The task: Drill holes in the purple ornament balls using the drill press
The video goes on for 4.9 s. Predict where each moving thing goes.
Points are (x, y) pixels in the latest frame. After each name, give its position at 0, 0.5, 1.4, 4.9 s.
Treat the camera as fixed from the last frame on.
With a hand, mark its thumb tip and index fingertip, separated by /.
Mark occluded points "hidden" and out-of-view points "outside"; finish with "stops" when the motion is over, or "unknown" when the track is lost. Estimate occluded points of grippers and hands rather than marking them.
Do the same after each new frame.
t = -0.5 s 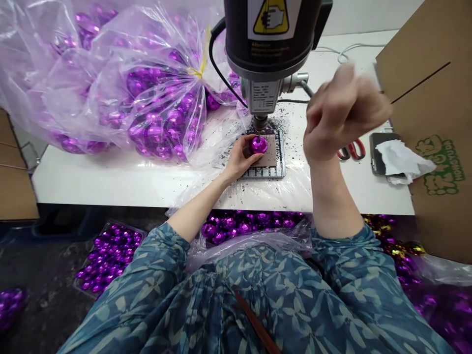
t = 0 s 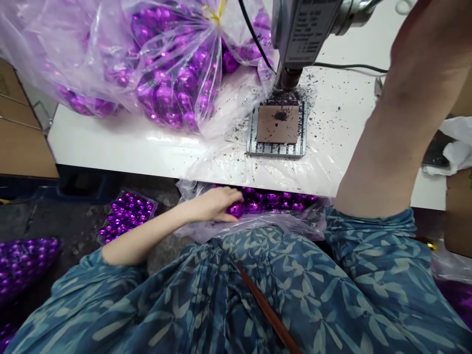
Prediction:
left hand: (241, 222)/(240, 208) (232, 91)/(238, 90) (233, 71)/(243, 65) (338, 253)/(331, 243)

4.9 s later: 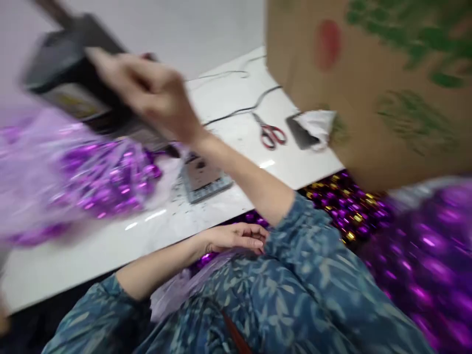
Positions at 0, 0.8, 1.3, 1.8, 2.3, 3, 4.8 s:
drill press feed lever: hidden (130, 113) (130, 116) (141, 117) (146, 116) (140, 117) hidden
purple ornament ball: hidden (150, 163) (171, 172) (183, 168) (190, 164) (197, 165) (199, 223)
left hand: (262, 247)/(268, 240) (157, 169)/(156, 157) (158, 166)/(170, 165) (181, 166)/(175, 165) (195, 168)/(186, 157) (206, 171)/(193, 159) (204, 230)/(202, 214)

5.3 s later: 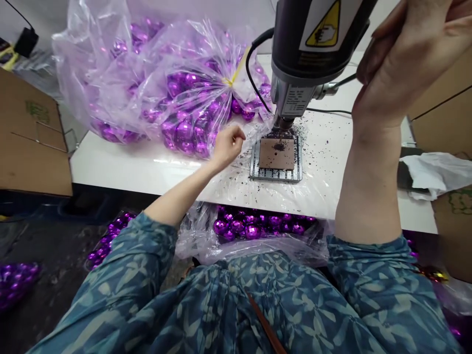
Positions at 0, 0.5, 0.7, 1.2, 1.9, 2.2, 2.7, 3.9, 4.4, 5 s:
drill press feed lever: (347, 80) (347, 77) (347, 78) (349, 80) (350, 83) (352, 84) (351, 83) (342, 97) (344, 90) (348, 81)
purple ornament ball: hidden (249, 111) (243, 120) (258, 136) (273, 146) (276, 144) (279, 149) (279, 149) (267, 216) hidden
left hand: (238, 142)/(246, 141) (254, 118)/(249, 105) (249, 122)/(244, 114) (255, 124)/(256, 123) (276, 144)/(268, 138) (278, 144)/(270, 138) (283, 157)/(276, 143) (282, 158)/(276, 142) (270, 224)/(272, 210) (244, 141)/(253, 140)
right hand: outside/(384, 30) outside/(372, 40) outside/(375, 41) outside/(375, 41) outside/(371, 43) outside/(363, 50) outside/(360, 49) (374, 86)/(337, 128) unknown

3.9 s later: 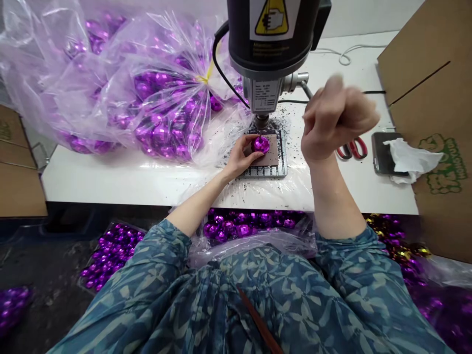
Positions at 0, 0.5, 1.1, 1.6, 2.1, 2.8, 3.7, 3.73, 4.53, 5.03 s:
drill press feed lever: (306, 89) (306, 83) (306, 73) (308, 67) (308, 68) (312, 75) (312, 78) (312, 78) (305, 93) (306, 85)
purple ornament ball: (261, 146) (254, 216) hidden hidden hidden hidden hidden hidden hidden hidden
purple ornament ball: hidden hidden hidden (216, 101) (220, 114) (248, 145) (260, 146) (260, 146) (260, 147) (254, 159)
left hand: (264, 155)/(258, 139) (257, 224)/(259, 208) (225, 141)/(234, 139) (219, 112)/(221, 99) (219, 104)/(223, 103) (251, 152)/(245, 138) (265, 156)/(258, 138) (265, 156)/(258, 138) (265, 157)/(258, 139) (263, 170)/(254, 154)

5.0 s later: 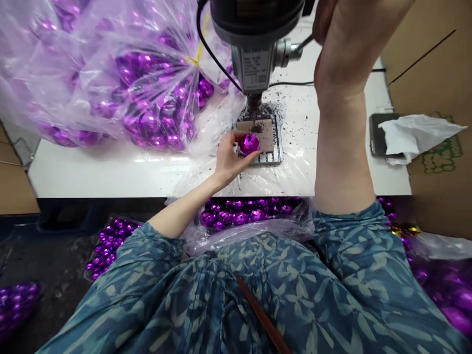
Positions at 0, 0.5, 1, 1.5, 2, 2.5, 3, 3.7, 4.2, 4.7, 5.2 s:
drill press feed lever: (302, 53) (304, 42) (304, 25) (308, 22) (301, 31) (301, 30) (305, 35) (308, 37) (308, 37) (302, 46) (302, 59)
purple ornament ball: hidden hidden hidden hidden (229, 106) (216, 98) (227, 120) (250, 127) (256, 132) stops
left hand: (260, 156)/(250, 139) (273, 211)/(280, 211) (216, 95)/(218, 90) (216, 97)/(215, 85) (215, 111)/(211, 108) (223, 110)/(221, 94) (222, 109)/(229, 107) (253, 135)/(248, 119) (261, 142)/(254, 123) stops

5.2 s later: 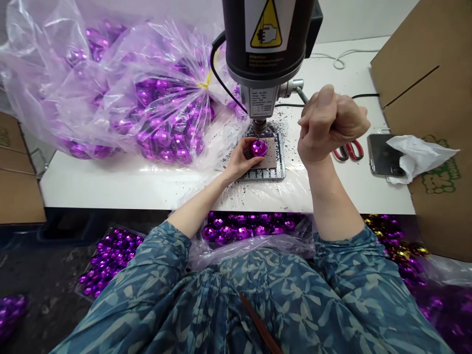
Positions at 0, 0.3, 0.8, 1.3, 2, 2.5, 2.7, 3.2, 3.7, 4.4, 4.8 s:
drill press feed lever: (302, 95) (301, 96) (304, 86) (306, 77) (305, 70) (305, 69) (305, 70) (301, 74) (301, 74) (307, 77) (308, 79)
purple ornament ball: (260, 148) (259, 148) (251, 159) hidden hidden hidden hidden hidden hidden hidden hidden
purple ornament ball: hidden hidden hidden hidden hidden (226, 97) (228, 106) (206, 136) (217, 133) (252, 145) (260, 148)
left hand: (265, 159)/(256, 141) (265, 159)/(255, 141) (262, 170)/(249, 153) (274, 230)/(282, 231) (239, 108)/(237, 90) (245, 114)/(243, 92) (236, 125)/(237, 100) (216, 143)/(210, 128) (199, 123)/(221, 124) (256, 150)/(248, 138) (262, 158)/(256, 141)
right hand: (326, 92)/(322, 127) (315, 109)/(307, 134) unknown

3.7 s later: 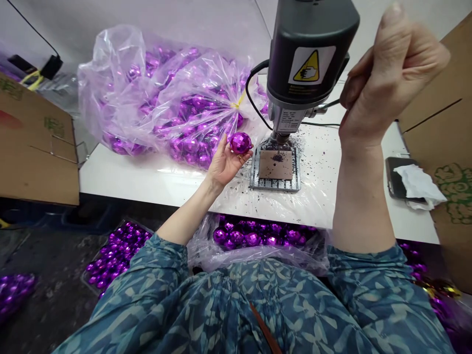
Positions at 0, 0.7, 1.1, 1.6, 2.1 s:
drill press feed lever: (332, 103) (336, 106) (336, 107) (333, 113) (329, 117)
purple ornament ball: (240, 144) (269, 157) (277, 161) stops
left hand: (227, 134)/(244, 136) (273, 162)/(266, 151) (278, 170)/(274, 154) stops
right hand: (418, 2)/(351, 76) (408, 24)/(354, 73) (402, 25)/(343, 77) (389, 53)/(339, 106) (361, 105)/(343, 136)

